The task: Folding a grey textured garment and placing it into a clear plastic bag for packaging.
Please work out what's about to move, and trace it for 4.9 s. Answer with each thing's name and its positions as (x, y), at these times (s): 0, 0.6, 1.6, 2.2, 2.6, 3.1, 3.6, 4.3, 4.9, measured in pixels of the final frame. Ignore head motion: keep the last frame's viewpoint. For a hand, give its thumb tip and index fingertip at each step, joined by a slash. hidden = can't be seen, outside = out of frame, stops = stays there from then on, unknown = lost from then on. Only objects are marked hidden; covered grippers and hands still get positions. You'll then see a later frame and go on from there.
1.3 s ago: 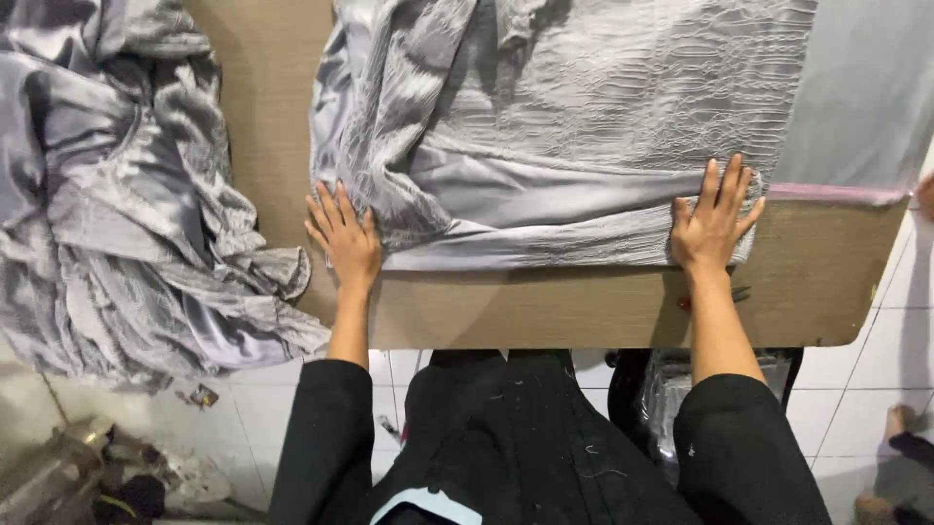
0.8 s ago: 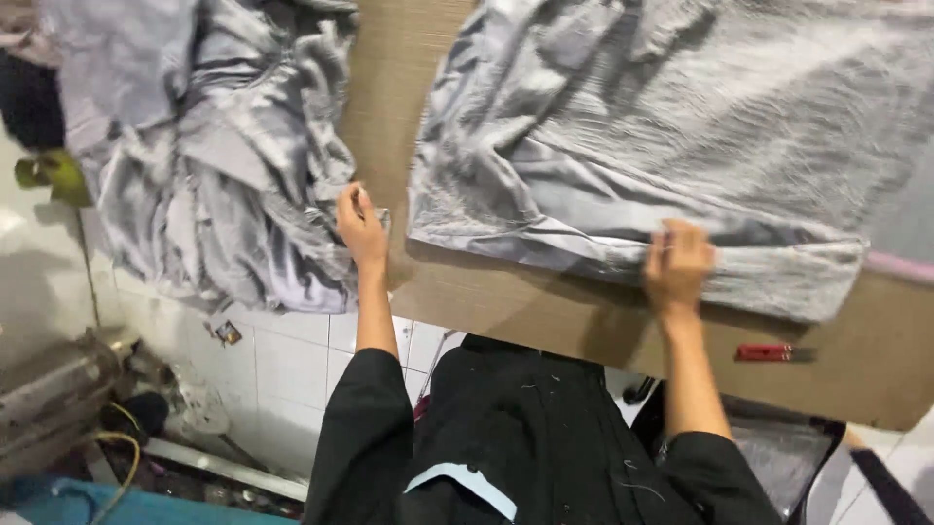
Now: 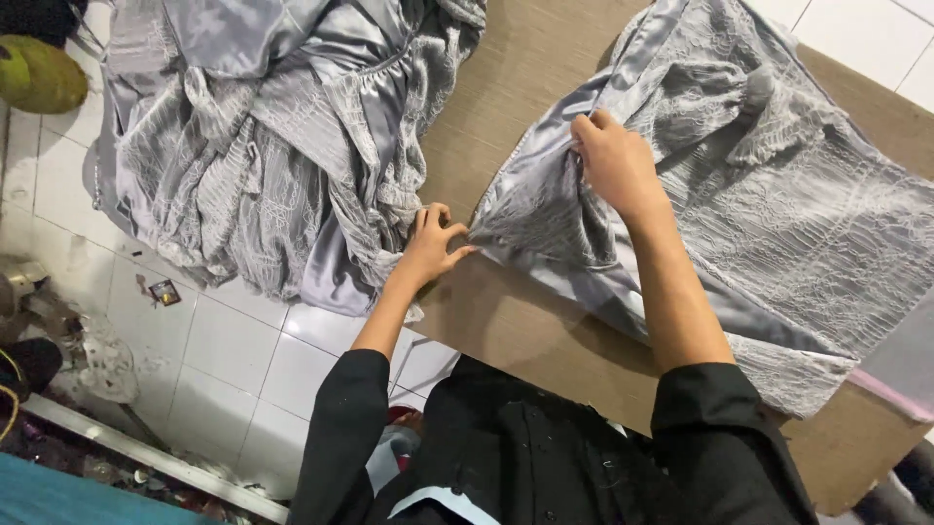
grey textured garment with satin lining: (708, 211) (713, 211) (705, 213) (690, 214) (648, 245) (665, 264) (658, 258) (670, 259) (665, 236)
left hand: (474, 248)/(463, 236) (533, 239)/(541, 204) (513, 227)/(518, 193) (473, 213)/(455, 204) (429, 240)/(417, 232) (489, 240)/(459, 217) (488, 234)/(460, 210) (485, 237)/(461, 209) (480, 237)/(452, 210)
right hand: (583, 148)/(579, 138) (592, 287)/(629, 263) (773, 363)/(817, 352) (769, 380)/(772, 383) (729, 405)/(746, 413) (698, 361)/(743, 354) (728, 377)/(780, 377) (726, 371)/(774, 364) (677, 152)/(720, 124)

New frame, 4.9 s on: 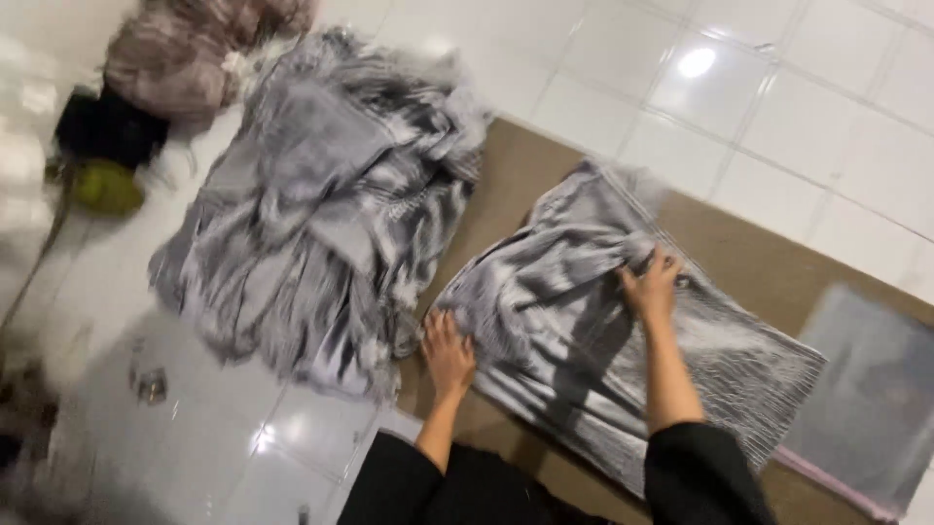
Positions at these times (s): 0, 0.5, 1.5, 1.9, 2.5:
grey textured garment with satin lining: (620, 338) (603, 323) (600, 333) (622, 340) (628, 357)
left hand: (468, 336)/(447, 312) (463, 338)/(438, 315) (416, 322)/(434, 334) (436, 322)/(426, 333) (489, 358)/(487, 343)
right hand: (624, 273)/(652, 254) (683, 202)/(670, 191) (706, 366)/(692, 353) (695, 468)/(708, 461) (628, 433)/(670, 425)

